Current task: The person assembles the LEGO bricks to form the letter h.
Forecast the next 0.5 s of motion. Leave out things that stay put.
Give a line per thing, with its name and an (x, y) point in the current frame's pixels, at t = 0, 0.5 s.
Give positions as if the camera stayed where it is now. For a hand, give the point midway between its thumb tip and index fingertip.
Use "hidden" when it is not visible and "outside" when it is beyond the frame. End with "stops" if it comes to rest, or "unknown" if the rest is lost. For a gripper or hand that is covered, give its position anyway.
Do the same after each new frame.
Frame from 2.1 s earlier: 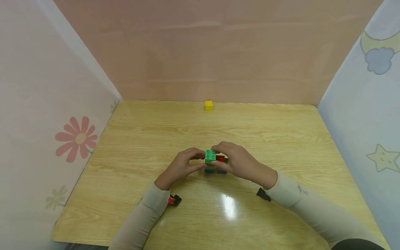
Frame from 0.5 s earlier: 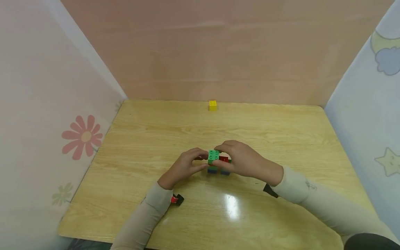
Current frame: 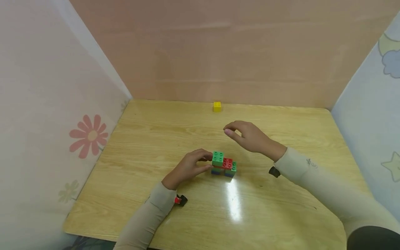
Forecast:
right hand: (228, 132) (230, 116)

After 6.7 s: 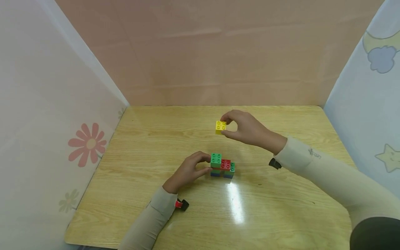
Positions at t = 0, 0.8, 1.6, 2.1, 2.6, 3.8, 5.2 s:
yellow square LEGO brick: hidden (218, 137) (216, 149) (215, 151) (216, 153) stops

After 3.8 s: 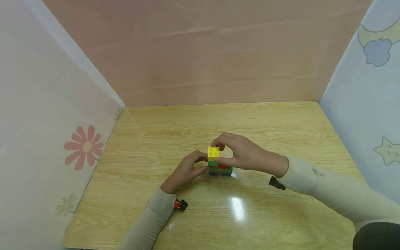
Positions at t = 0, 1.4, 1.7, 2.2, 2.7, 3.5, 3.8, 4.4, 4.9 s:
left hand: (213, 166) (211, 155) stops

